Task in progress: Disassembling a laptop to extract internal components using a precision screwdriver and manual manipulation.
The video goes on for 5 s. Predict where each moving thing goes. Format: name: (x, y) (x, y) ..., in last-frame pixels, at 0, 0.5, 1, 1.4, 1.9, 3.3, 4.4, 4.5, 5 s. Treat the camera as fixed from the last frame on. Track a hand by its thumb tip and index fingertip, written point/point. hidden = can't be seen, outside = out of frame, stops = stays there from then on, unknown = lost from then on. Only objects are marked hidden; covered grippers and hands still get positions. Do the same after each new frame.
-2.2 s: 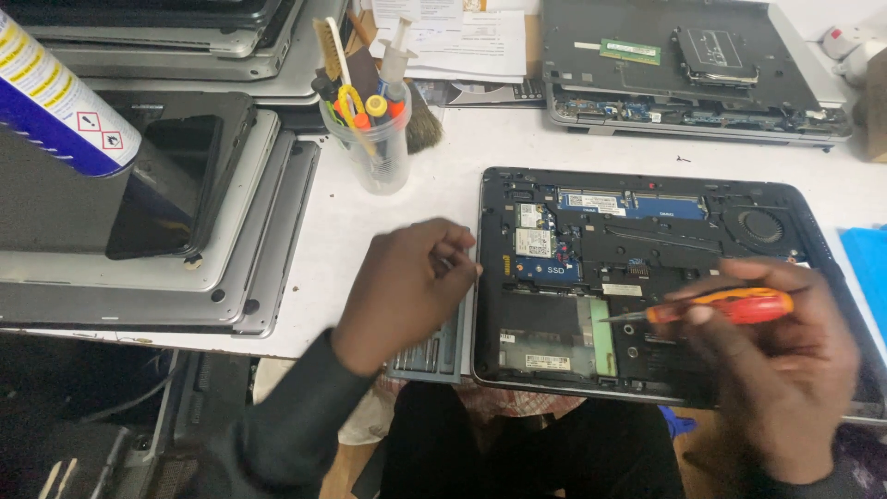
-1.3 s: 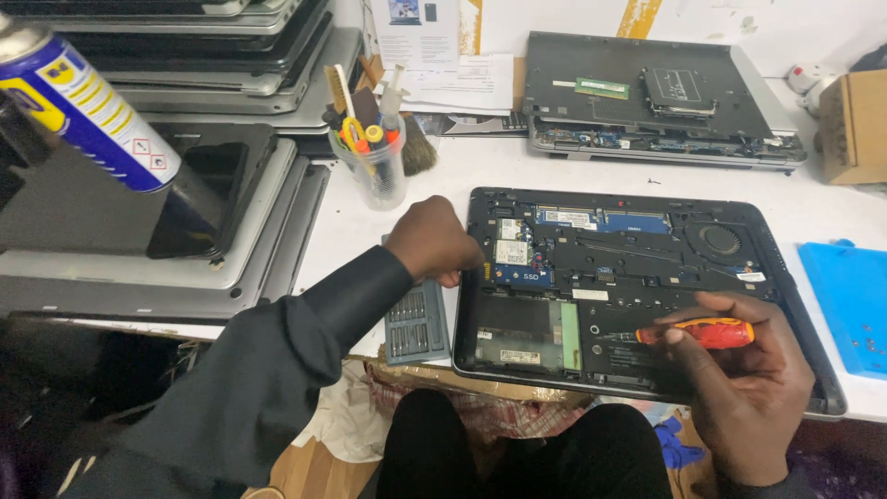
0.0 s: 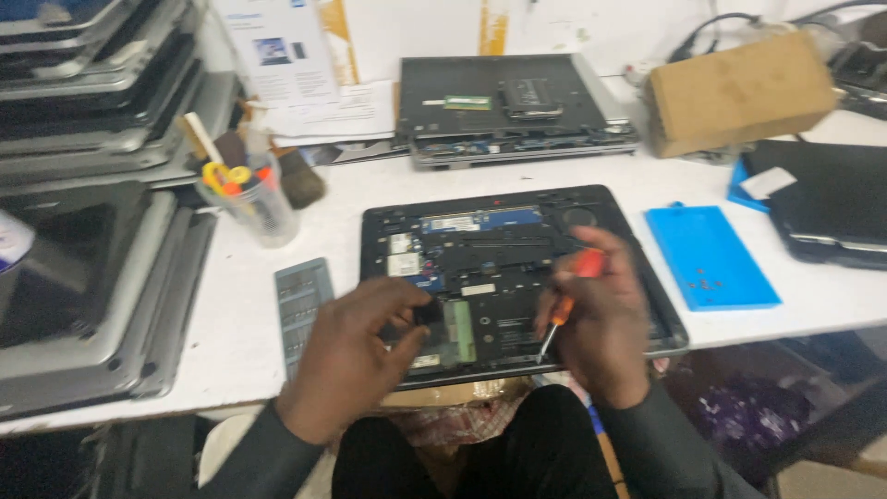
red and orange precision screwdriver: (570, 295) (587, 308) (752, 220) (665, 265) (514, 309) (490, 331) (493, 330) (488, 316) (490, 318)
small black plastic card insert: (430, 313) (535, 339) (686, 249) stops
left hand: (420, 332)/(428, 302) (550, 337)/(549, 319) (498, 371)/(493, 360) (432, 383)/(429, 360) (428, 387)/(443, 364) (474, 385)/(474, 356) (494, 350)/(476, 288) (498, 349)/(485, 294) (492, 349)/(489, 325)
right hand: (561, 281)/(576, 231) (555, 313)/(556, 291) (724, 227)/(724, 214) (656, 233)/(659, 217) (499, 310)/(487, 287) (494, 340)/(474, 342) (476, 358)/(458, 338) (475, 341)/(457, 334) (475, 343)/(459, 342)

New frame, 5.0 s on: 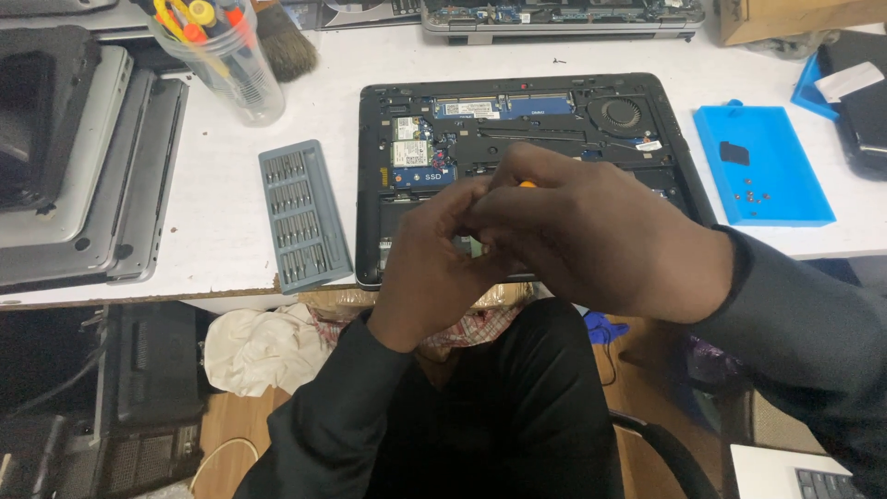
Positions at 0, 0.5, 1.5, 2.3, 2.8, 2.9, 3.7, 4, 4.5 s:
red and orange precision screwdriver: (516, 208) (507, 223) (520, 234) (514, 229) (530, 222) (534, 212) (645, 206) (642, 216) hidden
left hand: (512, 247)/(513, 218) (497, 242)/(512, 186) (498, 272)/(504, 253) (496, 268)/(502, 243) (497, 262)/(505, 267) (502, 262)/(506, 250) (552, 219)/(560, 219) (552, 212)/(560, 205) (551, 247)/(557, 214)
right hand: (498, 235)/(479, 233) (493, 250)/(482, 231) (516, 259)/(504, 247) (518, 220)/(491, 226) (519, 237)/(503, 221) (526, 221)/(512, 217) (625, 214)/(612, 209) (638, 220)/(622, 222) (603, 234)/(583, 246)

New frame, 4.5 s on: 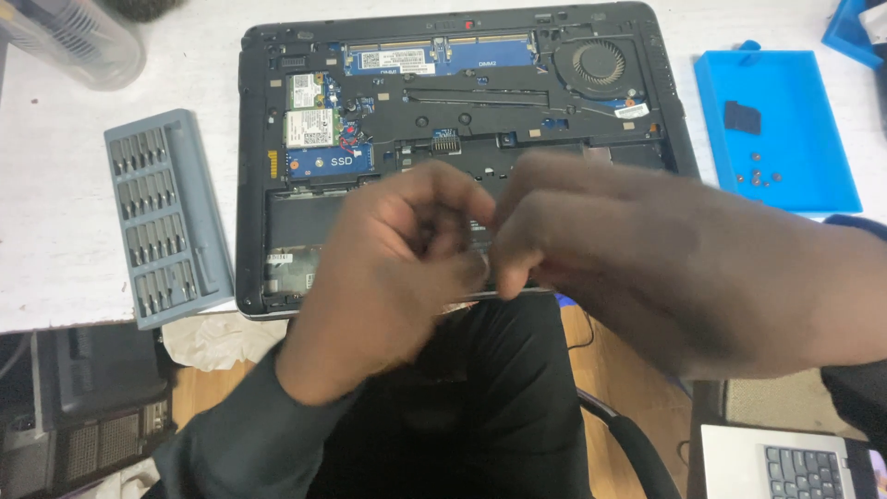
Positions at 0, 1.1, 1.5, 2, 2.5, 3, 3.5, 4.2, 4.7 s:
red and orange precision screwdriver: hidden (569, 250) (572, 240) (576, 238) (609, 206) hidden hidden (568, 288) (584, 287)
left hand: (483, 268)/(490, 226) (558, 271)/(577, 265) (588, 290)/(555, 259) (598, 273)/(573, 276) (582, 280)/(526, 259) (580, 316)/(532, 257) (519, 291)/(535, 275) (530, 282)/(549, 267) (539, 288)/(559, 257)
right hand: (541, 270)/(507, 295) (571, 270)/(553, 256) (582, 262)/(584, 215) (576, 278)/(562, 214) (566, 256)/(558, 245) (579, 258)/(534, 232) (653, 260)/(558, 302) (605, 274)/(546, 297) (557, 300)/(550, 296)

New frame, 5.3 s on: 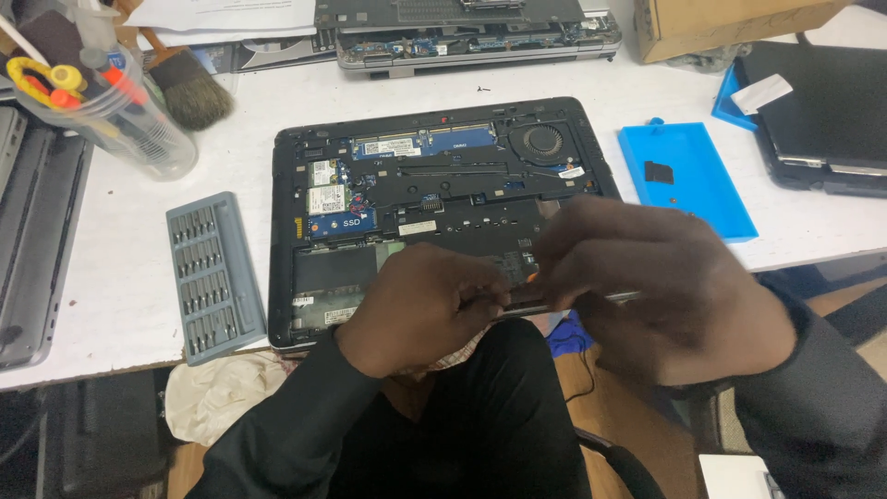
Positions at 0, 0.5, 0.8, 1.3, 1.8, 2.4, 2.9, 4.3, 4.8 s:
red and orange precision screwdriver: (534, 279) (731, 300) (728, 290) (777, 321) (825, 339) (712, 261) (650, 239) hidden (617, 261)
left hand: (495, 300)/(499, 304) (489, 305)/(498, 303) (498, 302)/(489, 303) (617, 195)/(617, 195) (666, 197)/(683, 204) (553, 309)/(565, 269) (518, 335)/(521, 301) (613, 281)/(610, 195) (607, 284)/(628, 242)
right hand: (595, 280)/(558, 312) (731, 309)/(767, 300) (706, 295)/(736, 290) (777, 329)/(807, 324) (815, 349)/(854, 345) (693, 272)/(722, 208) (629, 251)/(641, 189) (620, 267)/(579, 281) (648, 256)/(580, 263)

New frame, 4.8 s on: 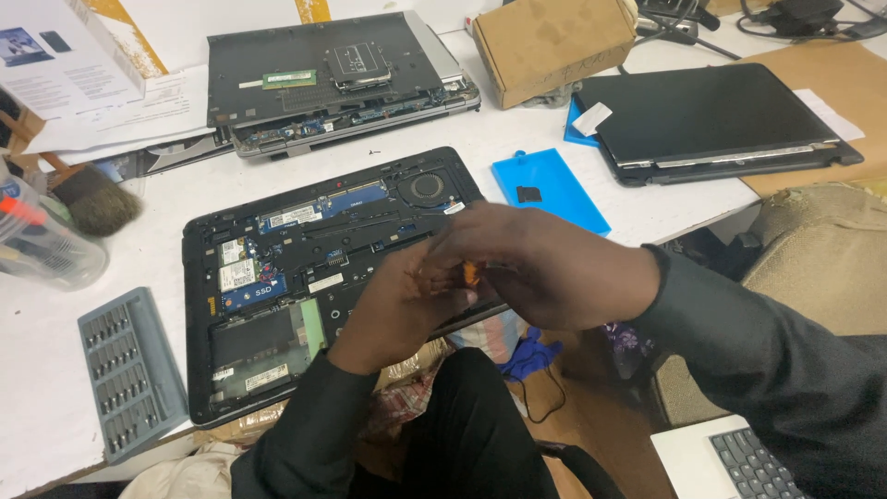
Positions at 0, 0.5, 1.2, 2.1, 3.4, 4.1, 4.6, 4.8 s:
red and orange precision screwdriver: (471, 273) (478, 258) (469, 265) (487, 259) (473, 269) (480, 270) (493, 267) (505, 269)
left hand: (476, 294)/(486, 256) (480, 290)/(493, 281) (472, 279)/(475, 273) (454, 324)/(464, 284) (448, 317)/(462, 310) (450, 318)/(459, 313) (469, 309)/(455, 318) (480, 311)/(458, 312)
right hand: (486, 264)/(429, 280) (491, 266)/(443, 249) (500, 246)/(450, 257) (475, 264)/(458, 251) (461, 279)/(448, 264) (468, 277)/(449, 284) (487, 278)/(475, 278) (501, 280)/(482, 278)

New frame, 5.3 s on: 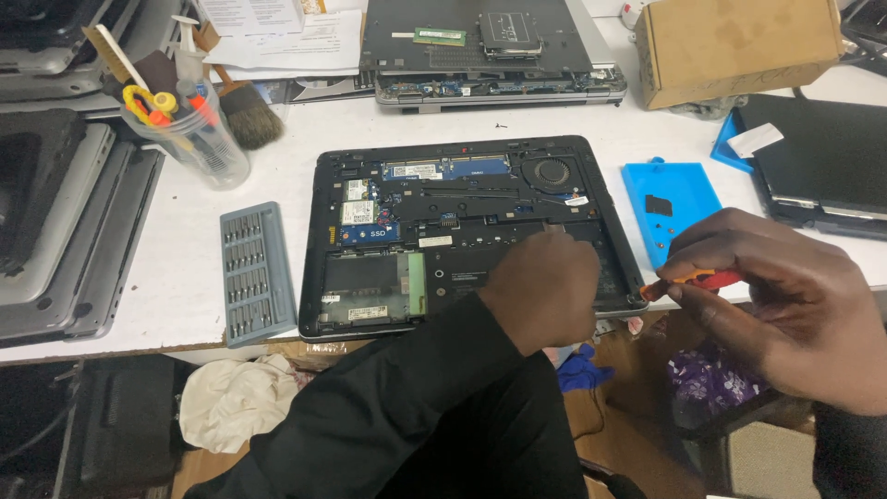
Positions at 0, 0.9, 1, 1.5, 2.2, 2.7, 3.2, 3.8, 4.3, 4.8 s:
red and orange precision screwdriver: (685, 281) (690, 289) (691, 290) (661, 285) (649, 281) (650, 277) (634, 283) (620, 266) (611, 272) (667, 266)
left hand: (572, 300)/(559, 306) (561, 314)/(545, 310) (561, 314)/(543, 308) (557, 312)/(564, 305) (562, 312)/(564, 306) (562, 311)/(564, 306) (560, 311)/(567, 304) (555, 312)/(566, 306) (557, 313)/(565, 306) (569, 303)/(543, 308)
right hand: (682, 287)/(665, 283) (686, 296)/(670, 291) (684, 295)/(666, 290) (646, 292)/(634, 277) (638, 286)/(621, 278) (638, 283)/(623, 275) (631, 288)/(603, 282) (597, 276)/(585, 266) (623, 261)/(596, 266) (670, 261)/(650, 266)

